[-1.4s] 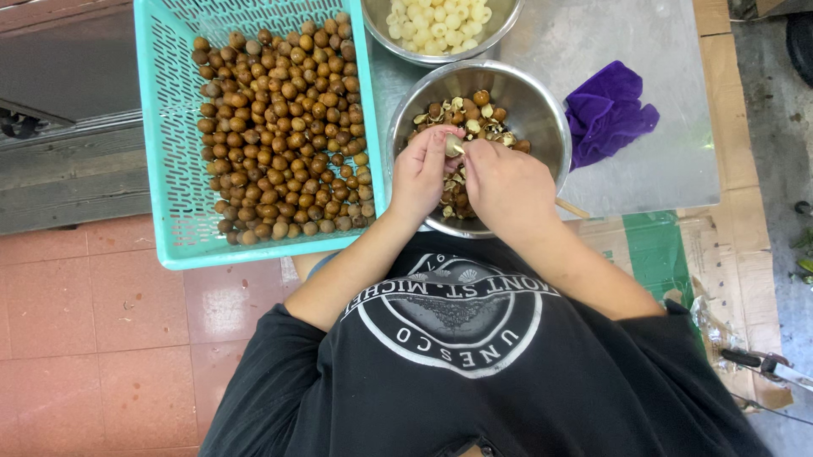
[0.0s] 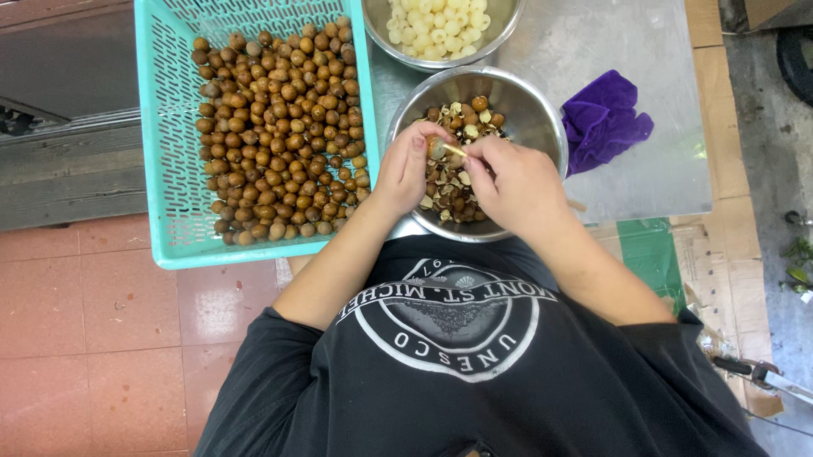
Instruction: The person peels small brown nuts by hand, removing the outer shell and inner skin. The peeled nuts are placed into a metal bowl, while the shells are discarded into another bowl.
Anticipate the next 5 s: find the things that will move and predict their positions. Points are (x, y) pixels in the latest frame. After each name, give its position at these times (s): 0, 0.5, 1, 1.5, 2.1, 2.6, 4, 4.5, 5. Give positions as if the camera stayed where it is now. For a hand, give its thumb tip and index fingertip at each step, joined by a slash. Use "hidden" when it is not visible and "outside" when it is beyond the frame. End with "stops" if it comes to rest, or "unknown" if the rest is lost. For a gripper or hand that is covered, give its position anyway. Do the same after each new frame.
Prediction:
thin wooden stick tool: (513, 175) (511, 176) (510, 179) (512, 183) (517, 188) (497, 177) hidden (532, 165) hidden
small round longan fruit: (436, 147) (437, 143) (436, 152) (440, 159) (447, 171) (439, 153) (453, 135) (469, 135) (470, 142)
left hand: (425, 135)/(445, 135) (437, 146)/(446, 128) (425, 134)/(442, 147) (429, 135)/(437, 153) (445, 137)/(438, 176) (434, 128)/(444, 163) (448, 143)/(448, 117) (459, 143)/(458, 125) (449, 136)/(456, 129)
right hand: (467, 160)/(469, 153) (459, 156)/(462, 150) (453, 166)/(458, 162) (458, 171)/(463, 167) (462, 175)/(464, 175) (475, 159)/(466, 174) (489, 166)/(488, 138) (483, 152)/(473, 112) (487, 150)/(476, 126)

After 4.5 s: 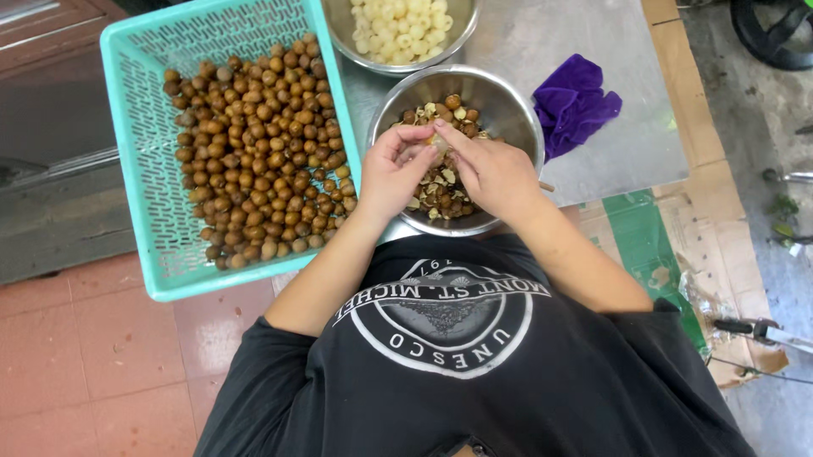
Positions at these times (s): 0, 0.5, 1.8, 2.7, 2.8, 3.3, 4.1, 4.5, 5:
thin wooden stick tool: (502, 165) hidden (462, 150) (492, 167) (487, 164) hidden hidden (454, 151) (458, 168)
small round longan fruit: hidden hidden (296, 99) (405, 154) (405, 153) (412, 155) (408, 148) (418, 156) (411, 145)
left hand: (431, 151)/(428, 134) (421, 145)/(427, 137) (300, 110)/(294, 88) (401, 158)/(414, 143) (400, 157)/(412, 142) (407, 159)/(421, 153) (410, 160)/(411, 147) (420, 167)/(418, 149) (407, 157)/(411, 128)
right hand: (454, 158)/(439, 121) (458, 154)/(444, 133) (441, 150)/(428, 137) (434, 175)/(407, 149) (429, 172)/(405, 148) (424, 146)/(412, 133) (432, 142)/(416, 122) (443, 152)/(441, 133) (446, 162)/(439, 152)

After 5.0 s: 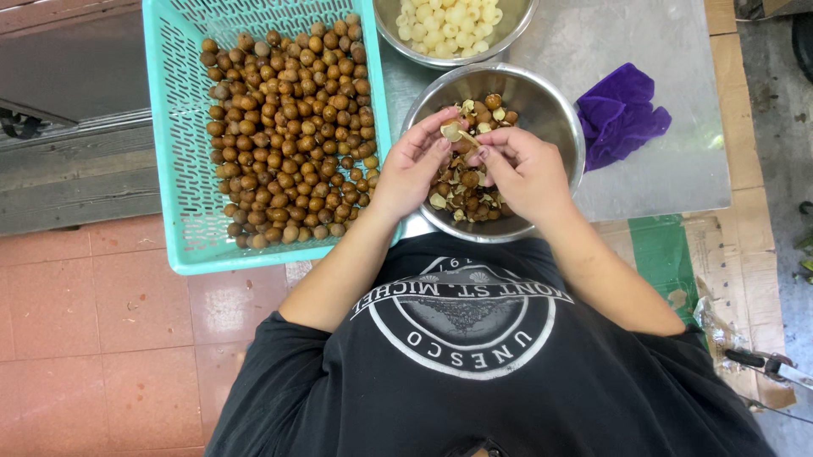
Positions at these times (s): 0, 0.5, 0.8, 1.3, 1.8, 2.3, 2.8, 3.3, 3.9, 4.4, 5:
thin wooden stick tool: (498, 160) (508, 164) (522, 175) (527, 171) (527, 171) (531, 167) (528, 154) (497, 157) (515, 146) (488, 131) (493, 131)
small round longan fruit: (452, 131) (456, 140) (453, 141) (452, 148) (453, 153) (448, 165) (449, 163) (441, 150) (458, 144) (460, 138) (452, 130)
left hand: (446, 143)/(454, 113) (451, 151)/(455, 121) (450, 149)/(457, 130) (440, 138)/(448, 142) (450, 146)/(452, 141) (445, 134)/(442, 181) (444, 133)/(438, 171) (438, 121)/(440, 163) (456, 149)/(462, 128) (448, 139)/(456, 127) (438, 126)/(440, 116)
right hand: (486, 152)/(480, 142) (481, 149)/(473, 141) (472, 157)/(472, 147) (468, 160)/(473, 153) (468, 160)/(472, 155) (474, 171)/(469, 162) (465, 162)/(461, 164) (468, 150)/(462, 168) (470, 151)/(468, 136) (472, 137)/(478, 124) (473, 133)/(470, 119)

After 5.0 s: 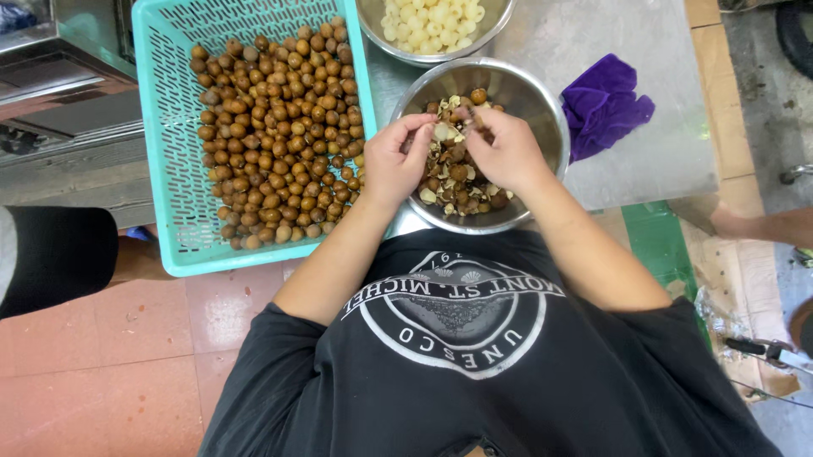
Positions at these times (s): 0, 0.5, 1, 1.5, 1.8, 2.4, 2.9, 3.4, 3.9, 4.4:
thin wooden stick tool: (483, 131) (477, 143) (475, 143) (498, 133) (498, 150) (512, 132) (531, 163) (506, 184) (508, 188) (517, 191)
small round longan fruit: (442, 131) (447, 150) (450, 147) (439, 147) (444, 143) hidden hidden hidden hidden hidden
left hand: (428, 128)/(430, 118) (438, 144)/(440, 136) (456, 155)/(449, 128) (444, 152)/(445, 124) (447, 153)/(444, 115) (449, 117)/(441, 87) (289, 104)/(280, 97) (304, 102)/(291, 85) (297, 146)/(293, 124) (279, 125)/(272, 114)
right hand: (463, 133)/(460, 119) (461, 146)/(460, 133) (465, 142)/(470, 133) (481, 127)/(491, 123) (459, 155)/(453, 137) (496, 139)/(496, 130) (515, 172)/(517, 144) (489, 192)/(486, 165) (493, 198)/(491, 172) (501, 199)/(497, 173)

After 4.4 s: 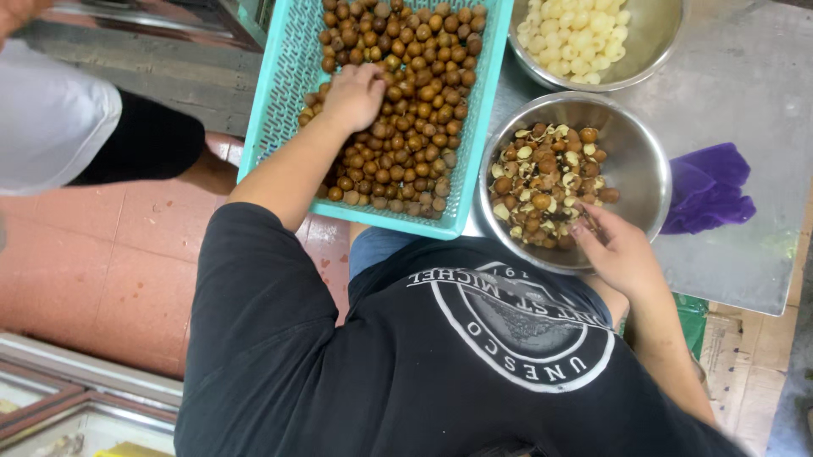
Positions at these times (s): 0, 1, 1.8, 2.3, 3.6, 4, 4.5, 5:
thin wooden stick tool: (594, 230) (568, 175) (605, 200) (667, 221) (595, 208) (622, 223) (631, 224) (637, 220)
small round longan fruit: hidden (485, 106) (539, 169) (554, 169) (556, 163) (561, 170) (553, 175) (539, 185)
left hand: (382, 82)/(377, 69) (473, 115)/(486, 89) (534, 148)/(559, 159) (541, 167)/(559, 160) (550, 173)/(568, 147) (551, 178)/(566, 159) (542, 173)/(549, 164) (541, 153)/(543, 190)
right hand: (576, 232)/(579, 206) (539, 184)/(550, 157) (585, 195)/(588, 169) (585, 197)/(574, 160) (580, 192)/(572, 180) (579, 191)/(577, 182) (572, 192)/(582, 192) (567, 201)/(575, 194)

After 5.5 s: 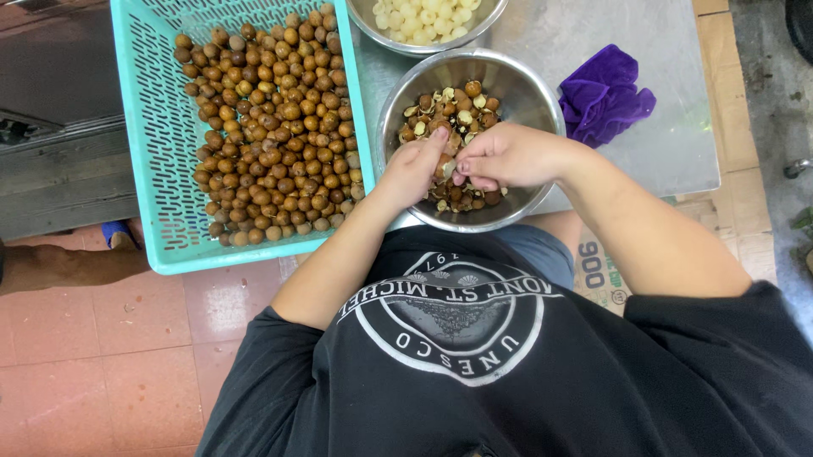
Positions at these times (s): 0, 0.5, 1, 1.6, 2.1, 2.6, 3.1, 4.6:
thin wooden stick tool: (502, 159) (507, 155) (510, 145) (489, 135) (501, 156) hidden hidden (503, 146)
small round longan fruit: (447, 166) (451, 143) (458, 143) (432, 114) (446, 123) (460, 128) hidden hidden
left hand: (442, 131)/(449, 168) (440, 144)/(447, 142) (452, 146)/(456, 121) (417, 119)/(419, 101) (440, 132)/(435, 115) (436, 114)/(448, 99) (312, 105)/(314, 77) (418, 124)/(435, 115)
right hand: (463, 167)/(461, 184) (484, 161)/(489, 166) (469, 144)/(463, 130) (471, 135)/(476, 131) (464, 138)/(446, 100) (475, 126)/(455, 110) (476, 15)/outside (447, 144)/(425, 115)

